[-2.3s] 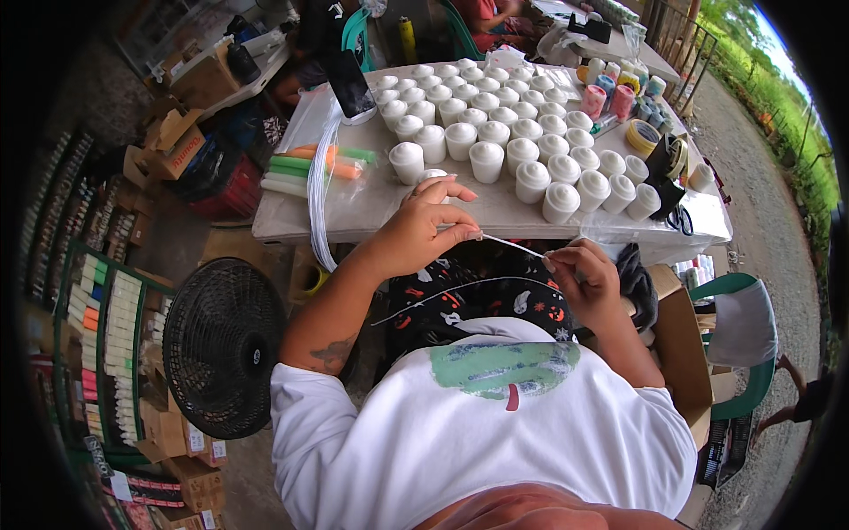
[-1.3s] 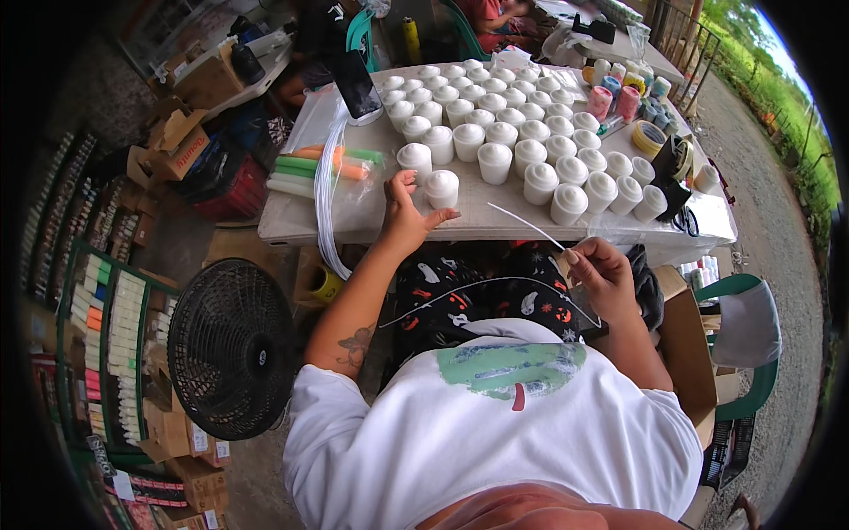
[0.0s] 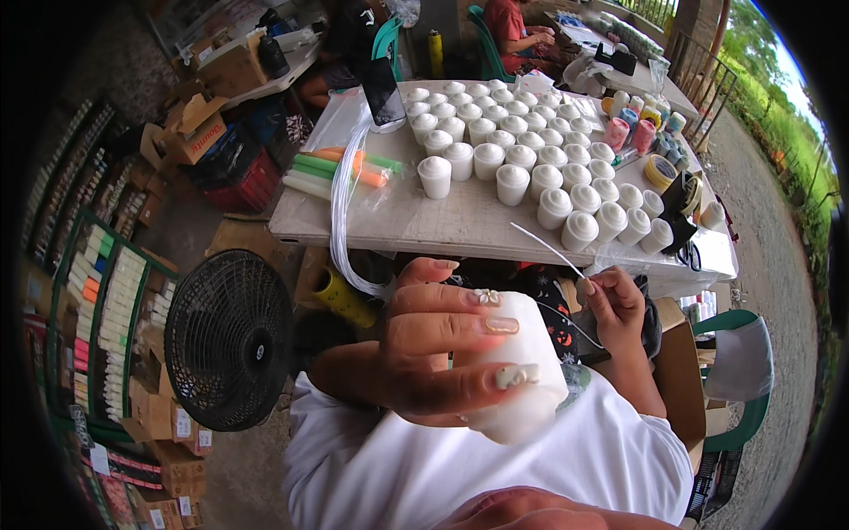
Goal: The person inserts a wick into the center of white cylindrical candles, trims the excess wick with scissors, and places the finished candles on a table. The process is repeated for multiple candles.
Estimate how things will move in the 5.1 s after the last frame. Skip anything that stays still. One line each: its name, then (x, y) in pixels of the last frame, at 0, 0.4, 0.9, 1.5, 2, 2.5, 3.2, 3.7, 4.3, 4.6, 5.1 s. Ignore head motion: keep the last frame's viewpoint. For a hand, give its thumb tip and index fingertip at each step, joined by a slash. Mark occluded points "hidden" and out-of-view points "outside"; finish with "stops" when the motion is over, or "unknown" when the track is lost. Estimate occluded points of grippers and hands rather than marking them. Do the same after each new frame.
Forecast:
white cylindrical candle: (511, 368) (525, 396) (527, 391) (493, 274) (510, 310) (478, 402) (467, 432) (470, 286) (504, 309) (508, 313) (496, 300)
long white wick: (552, 249) (553, 245) (553, 253) (555, 308) (565, 314) (520, 294) (483, 317) (504, 323) (557, 306) (572, 327) (556, 304)
left hand: (530, 380)/(523, 363) (564, 448)/(546, 447) (570, 423)/(553, 407) (514, 308)/(495, 229) (530, 339)/(502, 271) (509, 420)/(485, 406) (510, 446)/(490, 443) (485, 322)/(480, 240) (520, 337)/(526, 267) (524, 342)/(528, 268) (510, 315)/(507, 252)
right hand: (583, 286)/(586, 287) (587, 284)/(590, 285) (583, 288)/(586, 289) (506, 340)/(506, 332) (513, 332)/(512, 325) (512, 330)/(515, 326) stops

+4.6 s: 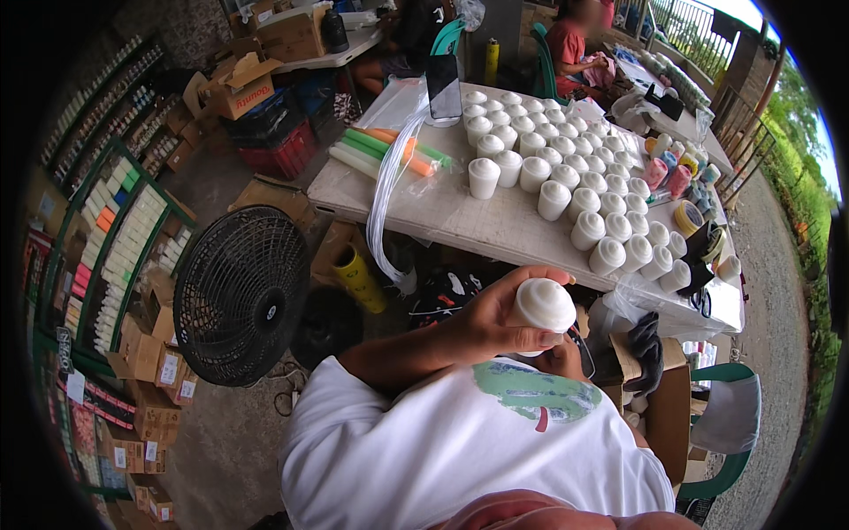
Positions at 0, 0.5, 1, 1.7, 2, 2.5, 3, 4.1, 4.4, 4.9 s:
white cylindrical candle: (543, 313) (532, 300) (522, 288) (470, 402) (467, 397) (472, 404) (470, 403) (494, 251) (500, 249) (490, 359)
long white wick: (584, 347) (573, 322) (567, 317) (546, 305) (551, 307) (551, 304) (545, 304) (514, 323) (515, 326) (555, 303)
left hand: (551, 343)/(564, 276) (543, 317)/(547, 259) (535, 306)/(532, 245) (523, 405)/(441, 489) (526, 407)/(420, 488) (541, 418)/(425, 511) (528, 436)/(433, 512) (482, 267)/(513, 211) (472, 234)/(515, 222) (533, 369)/(397, 408)

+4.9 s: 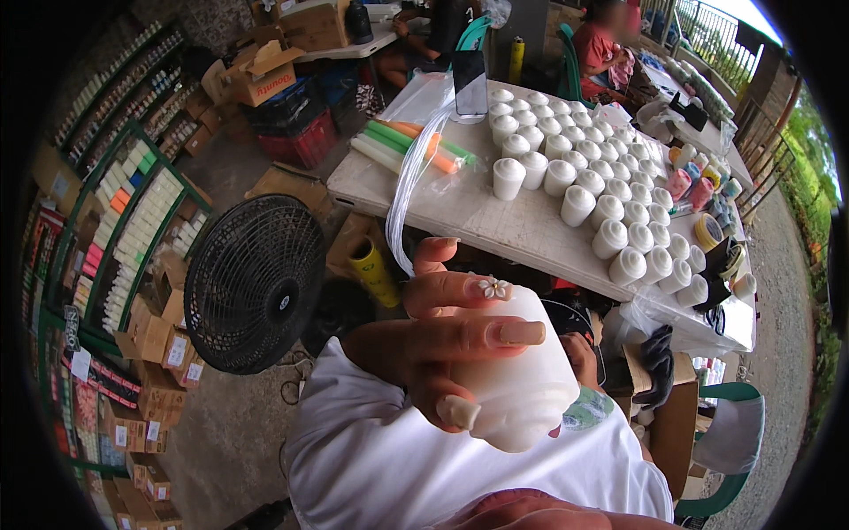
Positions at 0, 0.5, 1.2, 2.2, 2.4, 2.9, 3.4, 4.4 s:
white cylindrical candle: (515, 371) (510, 397) (509, 406) (485, 210) (488, 215) (486, 215) (490, 218) (536, 257)
long white wick: (573, 310) (562, 302) (557, 302) (540, 264) (533, 265) (535, 263) (535, 273) (553, 292)
left hand: (552, 381)/(422, 422) (569, 403)/(424, 486) (574, 421)/(422, 512) (447, 193)/(496, 193) (448, 199)/(498, 196) (447, 202)/(498, 198) (459, 208)/(499, 200) (540, 268)/(536, 229)
right hand: (549, 346)/(553, 343) (549, 344)/(553, 341) (549, 343)/(554, 342) (570, 300)/(579, 294) (565, 304)/(573, 298) (566, 305)/(573, 299) (560, 310)/(566, 303) (558, 307)/(565, 299)

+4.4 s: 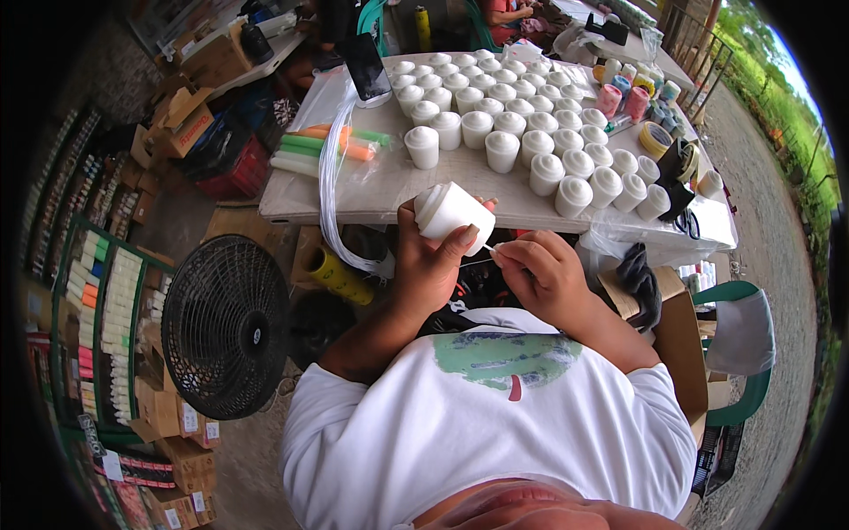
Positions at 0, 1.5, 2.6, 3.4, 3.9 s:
white cylindrical candle: (455, 219) (461, 222) (468, 231) (380, 185) (420, 184)
long white wick: (488, 248) (495, 251) (497, 265) (476, 239) (486, 229)
left hand: (461, 229)/(448, 191) (473, 235)/(449, 196) (471, 237)/(467, 193) (335, 181)/(386, 168) (420, 177)/(412, 164)
right hand: (500, 261)/(503, 252) (502, 266)/(503, 259) (501, 277)/(500, 274) (511, 278)/(514, 276) (523, 266)/(524, 262)

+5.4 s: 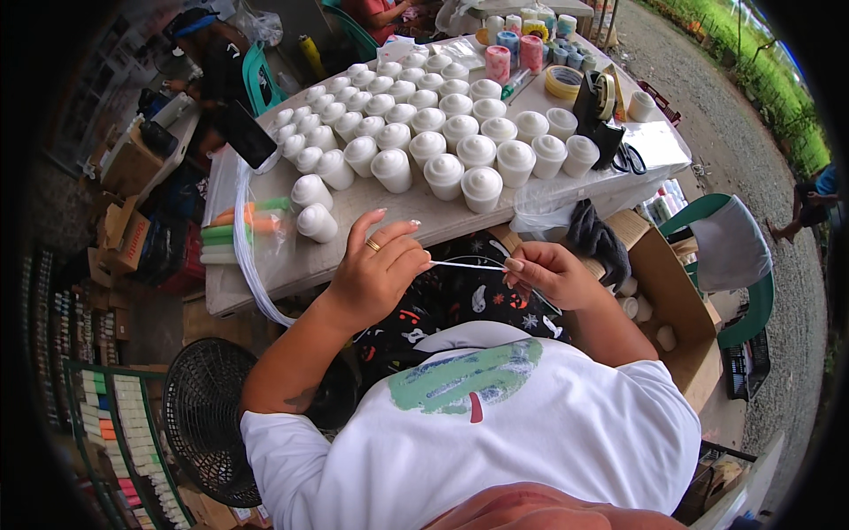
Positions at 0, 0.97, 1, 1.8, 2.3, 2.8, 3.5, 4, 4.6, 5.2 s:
white cylindrical candle: (482, 189) (482, 189) (482, 189) (482, 189) (414, 198) (347, 231) (351, 232) (355, 234) (377, 245) (381, 246)
long white wick: (468, 265) (497, 220) (516, 213) (516, 192) (455, 163) (409, 257) (406, 258) (410, 258) (424, 262) (426, 266)
left hand: (425, 265)/(420, 261) (443, 212)/(421, 185) (457, 214)/(431, 179) (479, 208)/(459, 158) (433, 203)/(408, 170) (314, 218)/(352, 204) (309, 224)/(336, 207) (327, 230)/(321, 209) (375, 247)/(320, 212) (380, 249)/(321, 215)
right hand: (513, 263)/(510, 280) (536, 241)/(529, 257) (546, 236)/(538, 250) (544, 219)/(535, 223) (487, 187)/(475, 191) (457, 272)/(462, 273) (456, 277)/(460, 275) (454, 275)/(460, 273) (449, 274)/(452, 270) (447, 282)/(450, 278)

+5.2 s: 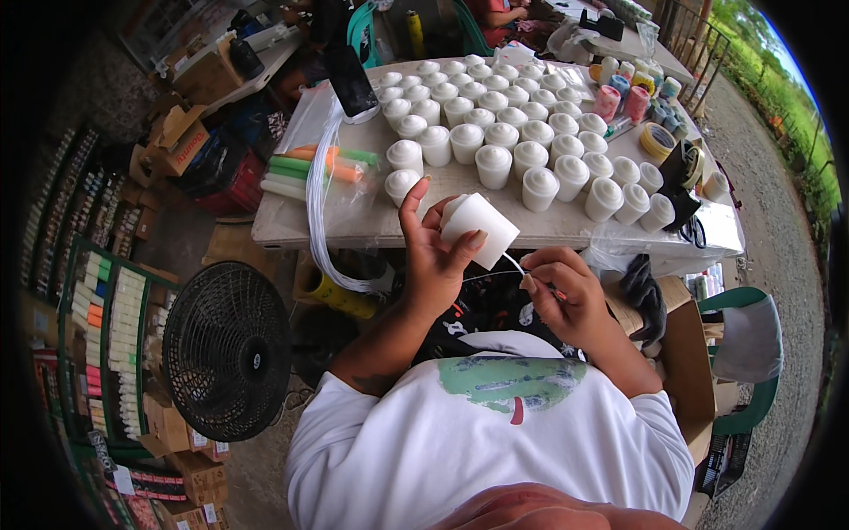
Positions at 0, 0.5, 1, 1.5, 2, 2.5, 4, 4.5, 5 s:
white cylindrical candle: (479, 231) (460, 198) (455, 182) stops
white cylindrical candle: (467, 143) (467, 143) (467, 143) (467, 143) (467, 143) (467, 143) (433, 197) (443, 207) (442, 206)
long white wick: (515, 264) (519, 249) (548, 251) (535, 293) (521, 298) (583, 254) (507, 254) stops
left hand: (480, 233)/(426, 181) (470, 203)/(420, 160) (527, 245)/(527, 205) (498, 294)/(497, 285) (480, 285)/(473, 275) (457, 125)/(455, 110) (396, 188)/(433, 173) (404, 196)/(443, 181) (409, 200)/(436, 179)
right hand: (529, 285)/(534, 281) (546, 284)/(549, 280) (578, 282)/(580, 280) (573, 294)/(567, 310) (564, 300)/(559, 321) (620, 276)/(617, 293) (557, 283)/(556, 292) (542, 276)/(541, 284) (544, 278)/(544, 285)

